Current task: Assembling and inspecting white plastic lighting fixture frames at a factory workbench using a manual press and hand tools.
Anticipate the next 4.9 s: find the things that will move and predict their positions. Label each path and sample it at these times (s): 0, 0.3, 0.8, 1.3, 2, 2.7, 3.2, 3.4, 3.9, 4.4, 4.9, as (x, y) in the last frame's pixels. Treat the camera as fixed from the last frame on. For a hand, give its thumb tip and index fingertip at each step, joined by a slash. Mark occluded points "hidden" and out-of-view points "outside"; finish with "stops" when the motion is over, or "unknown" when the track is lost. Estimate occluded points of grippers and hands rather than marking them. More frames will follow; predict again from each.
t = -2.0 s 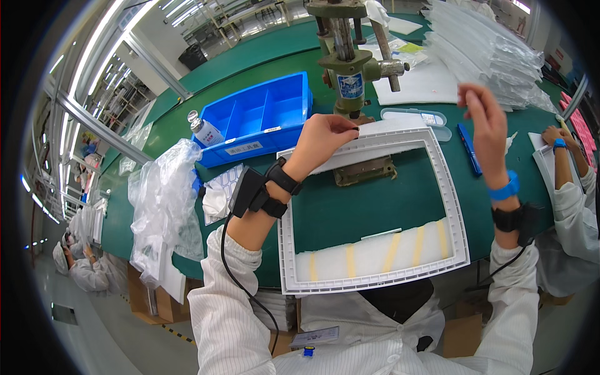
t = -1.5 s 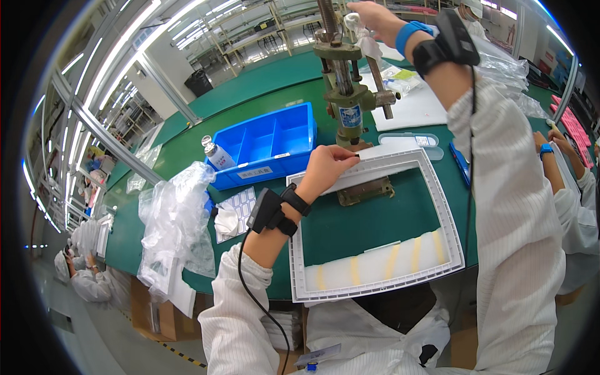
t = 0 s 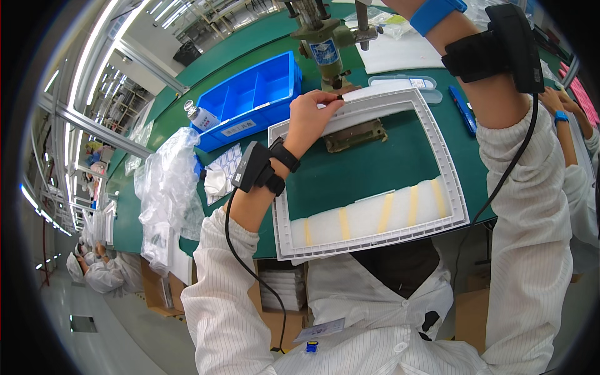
cloth-wrapped press lever: (361, 7) (358, 10) (358, 13) (360, 15) (366, 14) (370, 17) (374, 25) (380, 32) (384, 38) (384, 37) (383, 33)
right hand: outside outside outside outside outside outside outside (399, 2)/(388, 4) (420, 36)/(402, 41) (421, 31)/(401, 36) (408, 4)/(389, 14)

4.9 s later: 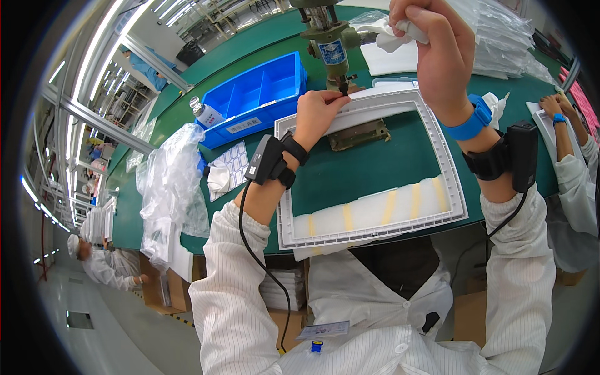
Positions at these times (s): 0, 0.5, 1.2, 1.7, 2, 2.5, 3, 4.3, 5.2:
cloth-wrapped press lever: (393, 35) (386, 15) (392, 38) (395, 51) (393, 42) (392, 33) (382, 17) (383, 24) (383, 23)
right hand: (417, 8)/(399, 17) outside (426, 35)/(405, 38) (425, 75)/(412, 76) (425, 45)/(408, 54) (415, 1)/(398, 17) outside outside outside

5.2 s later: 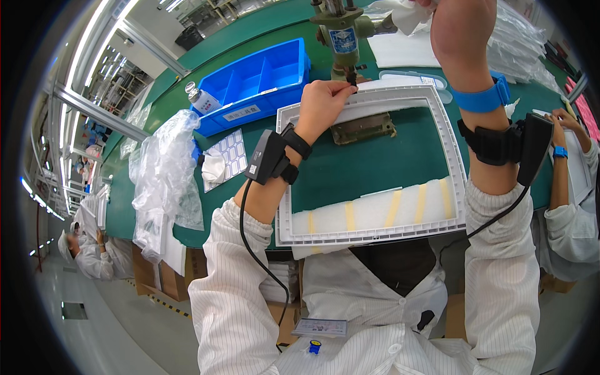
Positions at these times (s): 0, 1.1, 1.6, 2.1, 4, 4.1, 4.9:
small black insert: (353, 84) (365, 90) (338, 88) (329, 82) (352, 86) stops
cloth-wrapped press lever: (408, 14) (410, 14) (409, 13) (410, 12) (409, 14) (406, 14) (408, 27)
left hand: (354, 89)/(349, 85) (356, 92)/(353, 87) (332, 90)/(328, 92) (333, 85)/(335, 83) (352, 91)/(346, 86) (351, 91)/(345, 86) (355, 91)/(351, 86)
right hand: outside outside outside outside outside outside (452, 15)/(432, 22)

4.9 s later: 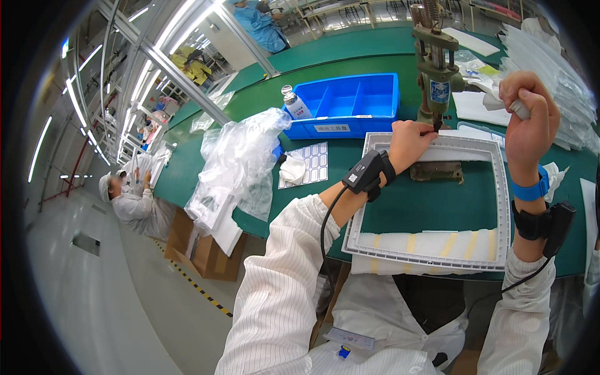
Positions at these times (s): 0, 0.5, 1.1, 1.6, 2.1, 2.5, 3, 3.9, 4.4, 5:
cloth-wrapped press lever: (493, 96) (493, 96) (497, 103) (498, 101) (497, 117) (496, 125) (495, 118) (492, 128) (486, 136) (484, 137)
right hand: (525, 91)/(511, 95) (526, 100)/(512, 102) (521, 104)/(507, 106) (517, 83)/(503, 92) (510, 143)/(501, 143) (500, 174)/(496, 172) (508, 160)/(501, 158) (499, 181)/(496, 177) (485, 192)/(482, 195) (474, 187)/(477, 194)

